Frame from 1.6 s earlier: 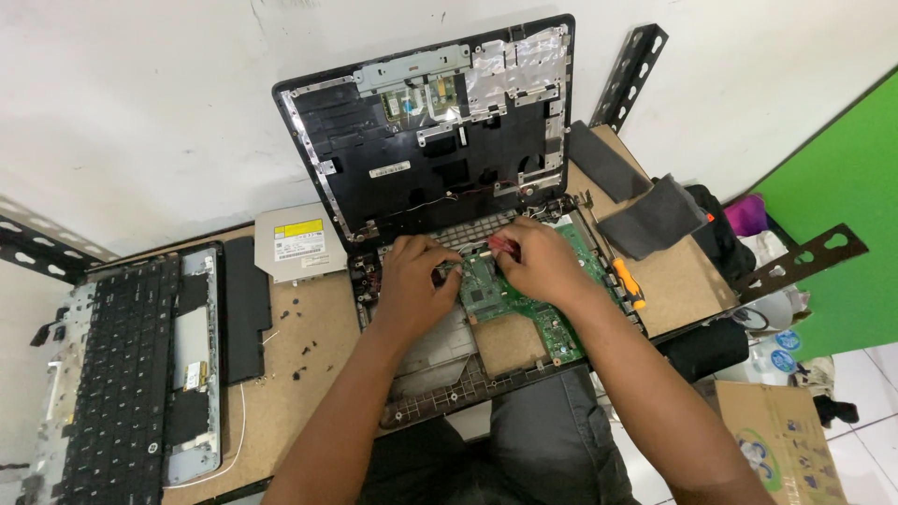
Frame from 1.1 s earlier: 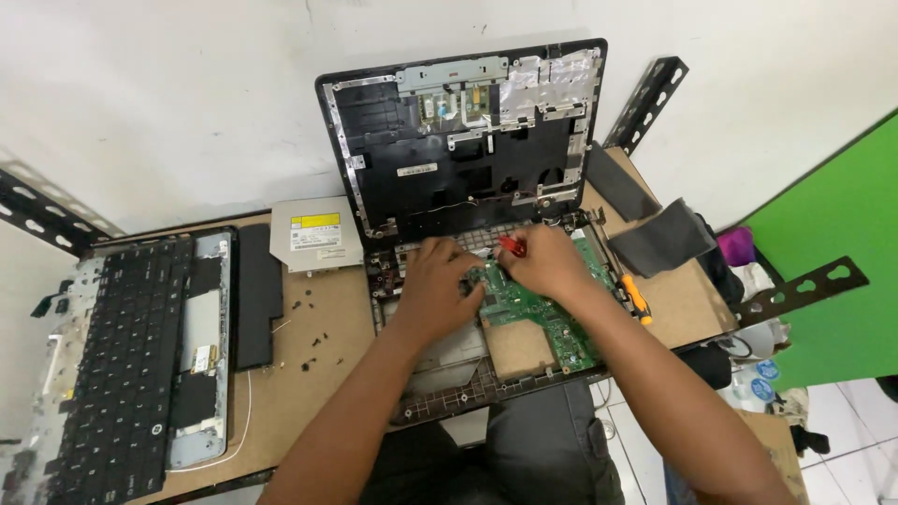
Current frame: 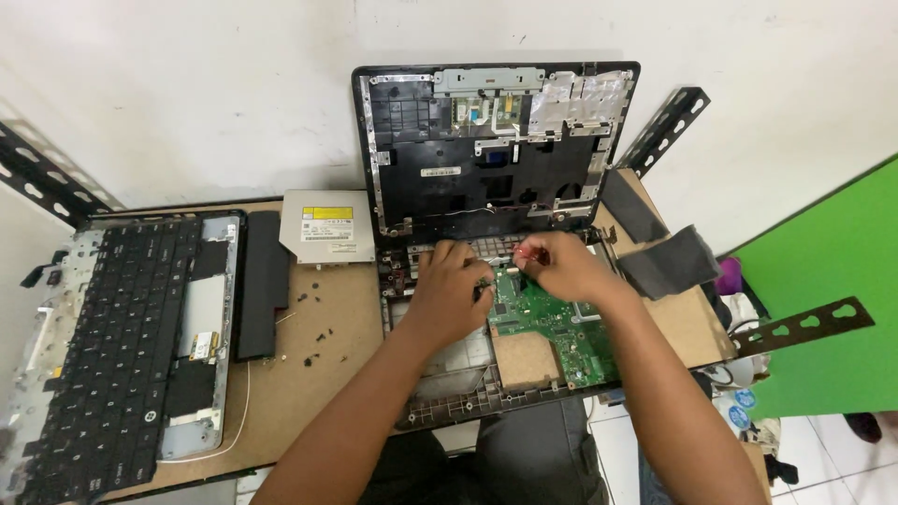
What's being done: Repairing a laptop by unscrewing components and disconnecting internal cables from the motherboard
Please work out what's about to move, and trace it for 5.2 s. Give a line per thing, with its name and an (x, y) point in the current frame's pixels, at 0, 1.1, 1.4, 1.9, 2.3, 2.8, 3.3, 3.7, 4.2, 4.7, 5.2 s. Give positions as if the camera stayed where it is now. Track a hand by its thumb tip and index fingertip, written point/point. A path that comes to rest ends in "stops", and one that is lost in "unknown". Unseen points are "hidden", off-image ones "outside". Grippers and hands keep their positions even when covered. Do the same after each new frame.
red-handled screwdriver: (530, 255) (517, 255) (513, 255) (508, 261) (508, 263) (511, 256) (506, 262) (517, 256) (538, 255) stops
left hand: (487, 291)/(486, 283) (490, 292)/(496, 275) (488, 293)/(498, 278) (489, 292)/(498, 278) (488, 290)/(498, 282) (488, 294)/(501, 280) (487, 291)/(499, 280) (486, 288)/(498, 276) (493, 275)/(492, 273) (503, 265)/(493, 271) (500, 266)/(493, 270)
right hand: (521, 266)/(517, 267) (523, 266)/(522, 267) (522, 265)/(525, 267) (531, 262)/(516, 255) (533, 269)/(517, 258) (521, 264)/(518, 257) (528, 267)/(521, 260) (530, 264)/(516, 255) (536, 264)/(532, 256) stops

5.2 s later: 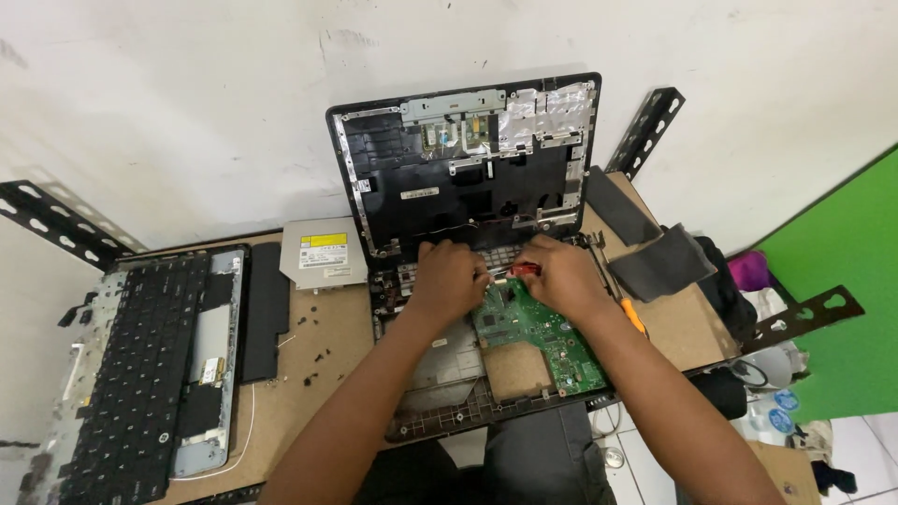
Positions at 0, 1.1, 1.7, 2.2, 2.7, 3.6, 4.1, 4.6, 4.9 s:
red-handled screwdriver: (523, 269) (525, 270) (520, 274) (516, 276) (518, 275) (665, 209) (672, 228) (596, 258) (560, 272)
right hand: (524, 277)/(519, 268) (524, 279)/(521, 271) (527, 282)/(520, 273) (527, 286)/(515, 269) (526, 278)/(513, 270) (638, 183)/(626, 210) (659, 204)/(620, 225) (610, 246)/(601, 259) (546, 282)/(543, 275)

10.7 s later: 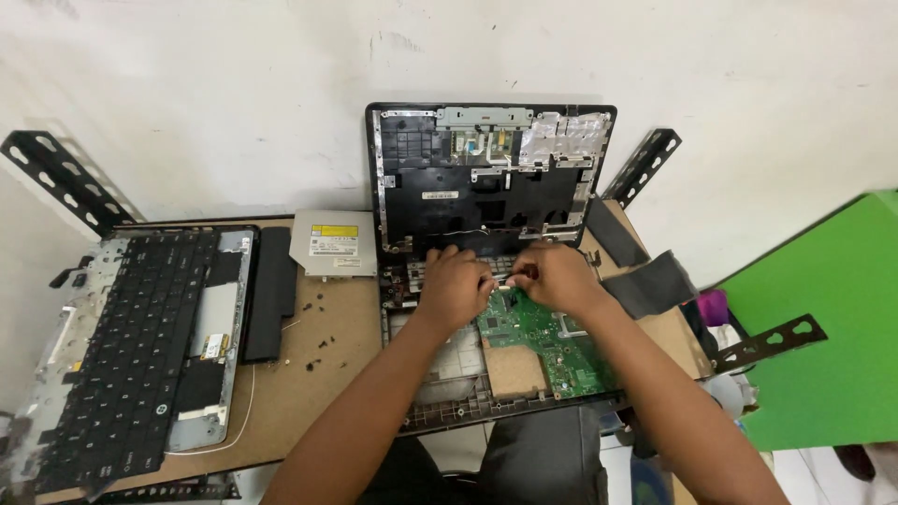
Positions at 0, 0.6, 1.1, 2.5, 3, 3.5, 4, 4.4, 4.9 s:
red-handled screwdriver: (528, 274) (513, 271) (508, 269) (505, 284) (527, 277) stops

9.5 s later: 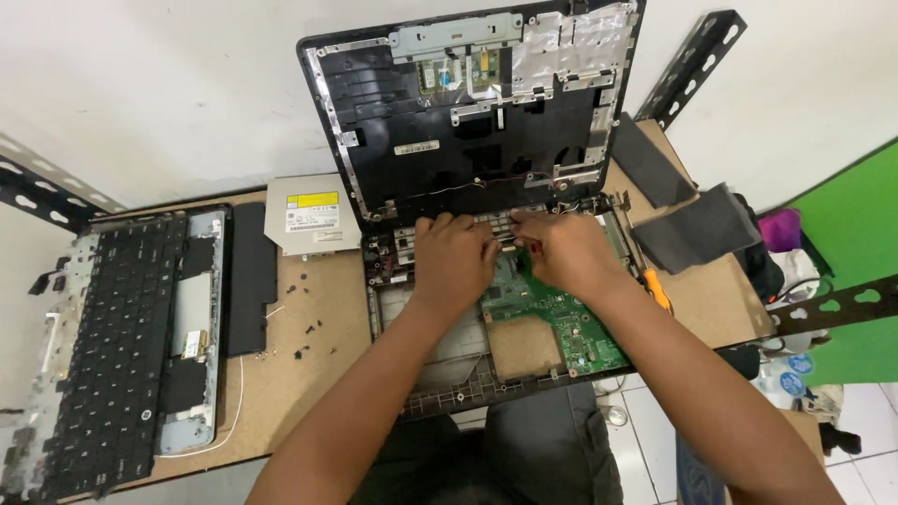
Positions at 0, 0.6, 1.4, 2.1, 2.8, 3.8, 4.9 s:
red-handled screwdriver: (533, 247) (534, 246) (534, 244) (528, 237) (546, 227) (547, 221) (527, 213)
thin internal cable with connector: (507, 243) (507, 243) (503, 242) (504, 239) (511, 241) (511, 240) (458, 256)
left hand: (494, 243)/(487, 243) (496, 244)/(485, 240) (495, 241)/(482, 242) (499, 240)/(488, 237) (503, 239)/(493, 238) (495, 241)/(491, 239) (425, 202)/(427, 211)
right hand: (525, 245)/(517, 244) (524, 245)/(521, 243) (512, 243)/(510, 237) (512, 237)/(514, 230) (531, 220)/(525, 214) (536, 224)/(531, 200) (528, 223)/(523, 212)

